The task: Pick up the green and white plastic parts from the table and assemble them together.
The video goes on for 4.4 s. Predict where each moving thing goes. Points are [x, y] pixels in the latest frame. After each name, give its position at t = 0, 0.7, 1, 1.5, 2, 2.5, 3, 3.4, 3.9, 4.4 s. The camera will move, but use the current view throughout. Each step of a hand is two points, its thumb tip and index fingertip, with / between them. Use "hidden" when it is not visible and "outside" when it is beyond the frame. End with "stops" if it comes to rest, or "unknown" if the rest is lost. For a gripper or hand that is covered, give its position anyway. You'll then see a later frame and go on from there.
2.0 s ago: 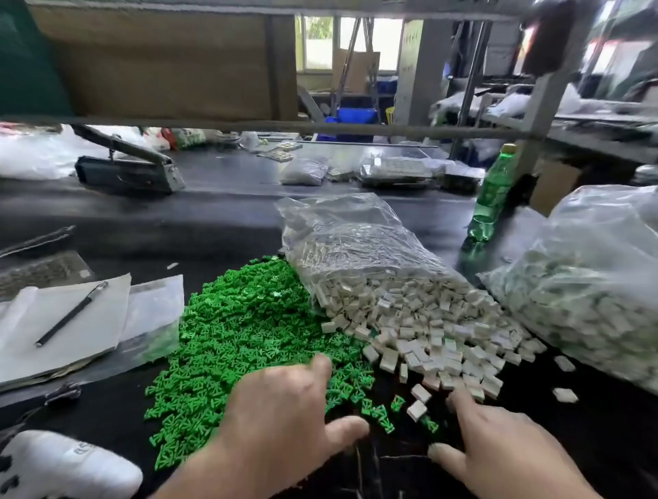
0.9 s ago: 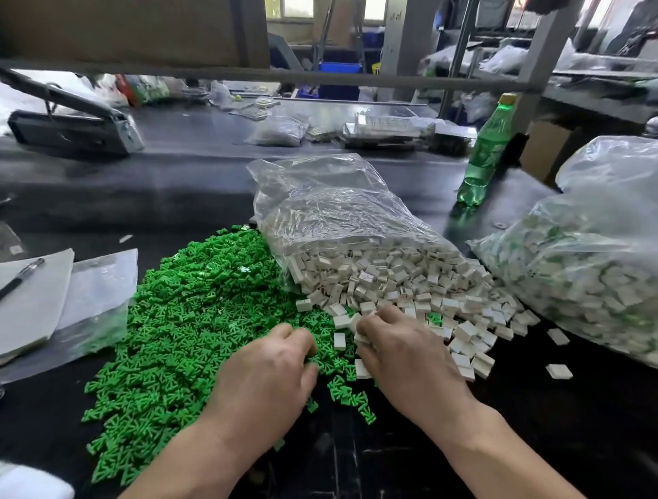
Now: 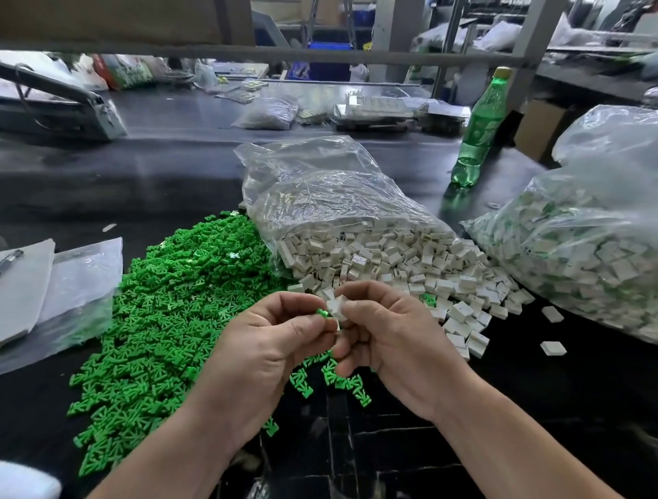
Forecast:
green plastic clip: [324, 313] [322, 304] [321, 301] [324, 309] [327, 314] [327, 323] [318, 330] [310, 335] [300, 343] [350, 322]
white plastic housing: [337, 309] [339, 312] [336, 299] [336, 307] [333, 314] [332, 323] [323, 329] [315, 335] [305, 342] [357, 322]
left hand: [319, 325]/[323, 306] [312, 313]/[320, 299] [320, 315]/[322, 297] [317, 313]/[321, 301] [322, 319]/[323, 312] [327, 306]/[345, 307] [334, 316]/[344, 314] [283, 290]/[348, 355] [309, 295]/[339, 311] [341, 339]/[338, 315]
right hand: [336, 305]/[329, 300] [330, 324]/[326, 307] [343, 303]/[327, 308] [341, 307]/[334, 302] [334, 318]/[322, 317] [330, 322]/[327, 351] [326, 323]/[310, 335] [278, 378]/[266, 383] [302, 338]/[303, 365] [349, 324]/[344, 324]

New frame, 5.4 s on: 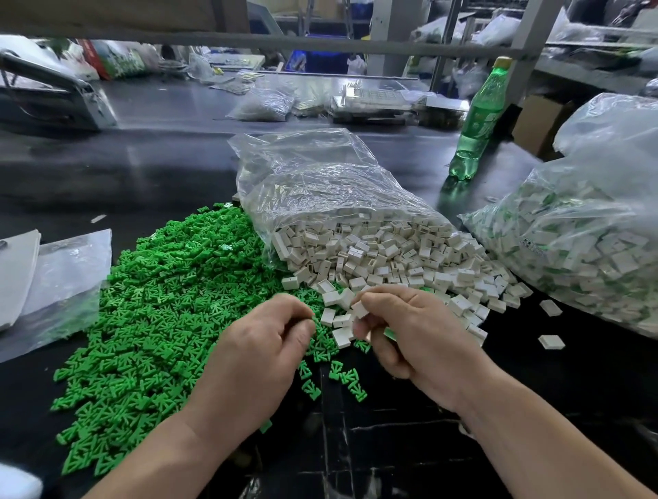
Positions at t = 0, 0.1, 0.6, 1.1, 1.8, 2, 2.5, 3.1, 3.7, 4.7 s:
green plastic clip: [391, 334] [391, 331] [380, 340] [375, 349] [370, 358] [371, 364] [363, 364] [369, 363] [375, 361] hidden
white plastic housing: [394, 331] [395, 327] [384, 338] hidden hidden hidden hidden hidden [376, 355] hidden
green plastic clip: hidden [316, 310] [323, 304] [328, 310] [327, 320] [326, 324] hidden hidden [330, 317] hidden
white plastic housing: [360, 309] [358, 303] [344, 305] [336, 307] [331, 314] [330, 324] hidden hidden [335, 317] hidden
left hand: [313, 323]/[317, 326] [316, 317]/[320, 309] [330, 317]/[325, 301] [321, 317]/[328, 307] [333, 321]/[328, 306] [332, 322]/[348, 309] [331, 324]/[338, 315] [280, 280]/[346, 337] [326, 337]/[325, 309] [326, 355]/[314, 346]
right hand: [363, 295]/[352, 306] [356, 297]/[345, 302] [342, 313]/[335, 304] [338, 312]/[335, 319] [334, 319]/[335, 337] [334, 324]/[327, 347] [321, 323]/[316, 346] [277, 363]/[262, 378] [337, 312]/[335, 322] [326, 329]/[336, 307]

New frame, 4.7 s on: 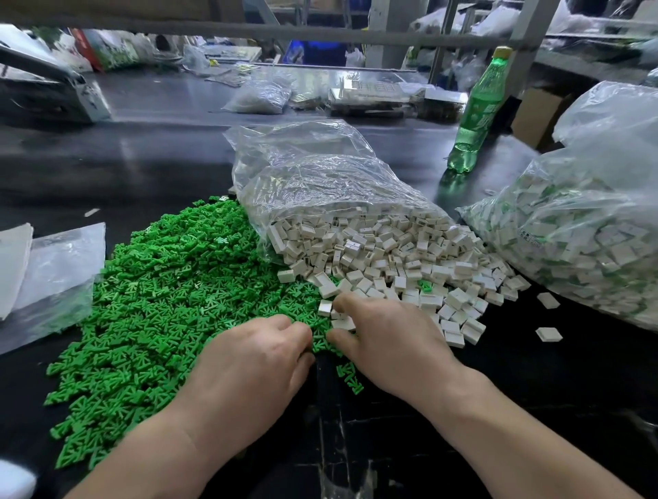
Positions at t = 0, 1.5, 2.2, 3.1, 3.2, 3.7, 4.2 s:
white plastic housing: [342, 322] [345, 303] [341, 305] [323, 310] [319, 322] hidden hidden
left hand: [322, 348]/[309, 340] [306, 309]/[309, 280] [302, 302]/[306, 301] [311, 315]/[316, 324] [312, 324]/[315, 334] [284, 268]/[355, 329] [286, 268]/[351, 326]
right hand: [322, 322]/[333, 300] [344, 299]/[336, 302] [339, 306]/[329, 295] [323, 316]/[318, 331] [319, 325]/[317, 342] [267, 364]/[263, 384] [267, 356]/[260, 377]

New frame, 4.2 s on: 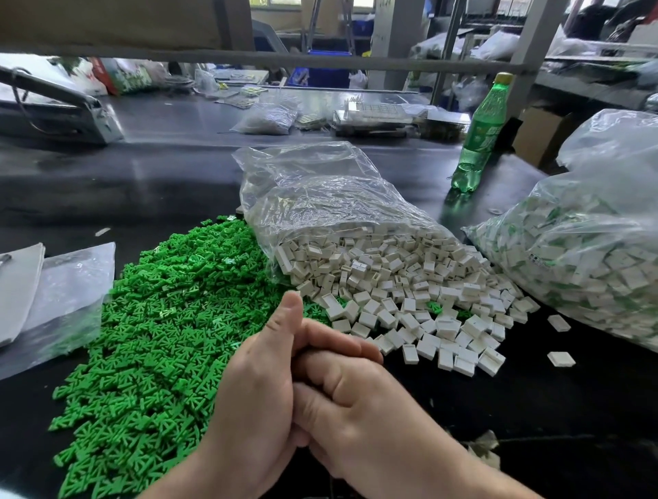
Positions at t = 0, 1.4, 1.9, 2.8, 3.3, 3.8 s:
white plastic housing: hidden [365, 340] [367, 322] [338, 336] stops
left hand: [296, 295]/[361, 352] [311, 373]/[303, 373] [338, 391]/[338, 375] [316, 338]/[327, 334] [308, 336]/[319, 341] [313, 334]/[325, 339]
right hand: [276, 384]/[269, 405] [351, 331]/[351, 330] [360, 312]/[367, 322] [335, 338]/[341, 353] [337, 334]/[341, 351] [338, 333]/[342, 355]

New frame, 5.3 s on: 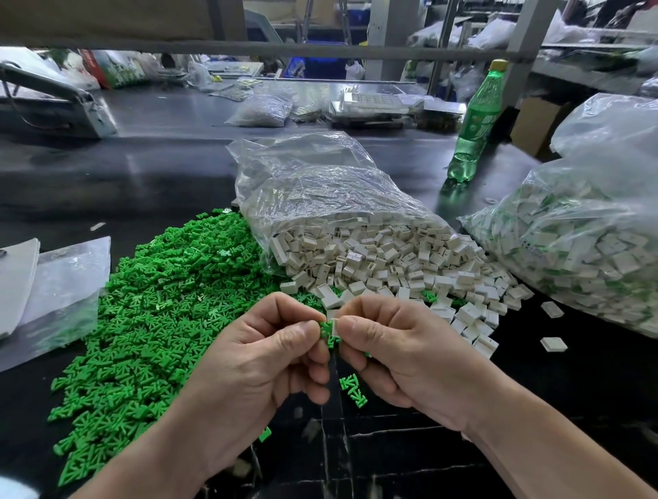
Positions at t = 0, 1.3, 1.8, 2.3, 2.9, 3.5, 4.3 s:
green plastic clip: [326, 329] [311, 325] [324, 324] [336, 323] [328, 339] hidden hidden
white plastic housing: [335, 328] [318, 326] [331, 325] [344, 325] [335, 338] [331, 337] hidden
left hand: [327, 332]/[324, 328] [304, 292]/[335, 296] [266, 285]/[334, 355] [343, 336]/[335, 314] [325, 339]/[330, 328] [319, 341]/[323, 337] [376, 385]/[363, 356]
right hand: [337, 324]/[342, 349] [321, 320]/[327, 352] [272, 379]/[260, 385] [340, 322]/[347, 336] [327, 331]/[336, 348] [325, 330]/[337, 353] [395, 274]/[400, 281]

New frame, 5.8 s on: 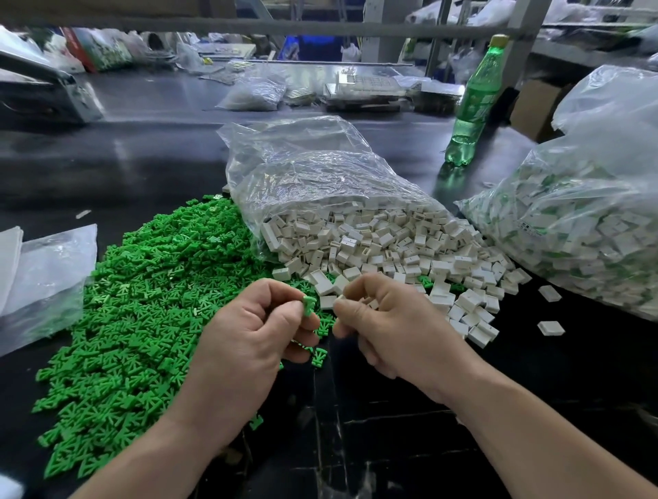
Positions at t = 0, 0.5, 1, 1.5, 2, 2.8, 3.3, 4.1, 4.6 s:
green plastic clip: [307, 305] [315, 303] [306, 294] [327, 309] [314, 304] hidden hidden [318, 313] [323, 327]
white plastic housing: hidden [334, 301] [332, 313] [330, 322] [326, 303] [324, 313] hidden hidden [336, 331]
left hand: [296, 303]/[313, 306] [310, 315]/[314, 300] [309, 302]/[306, 288] [327, 309]/[321, 309] [311, 302]/[311, 307] [310, 313]/[319, 328] [285, 274]/[357, 342] [309, 312]/[325, 294] [319, 332]/[322, 322]
right hand: [335, 302]/[338, 311] [336, 303]/[321, 309] [325, 328]/[360, 316] [308, 331]/[305, 342] [322, 309]/[315, 331] [317, 318]/[311, 337] [263, 389]/[261, 410] [315, 316]/[313, 335] [329, 325]/[330, 345]

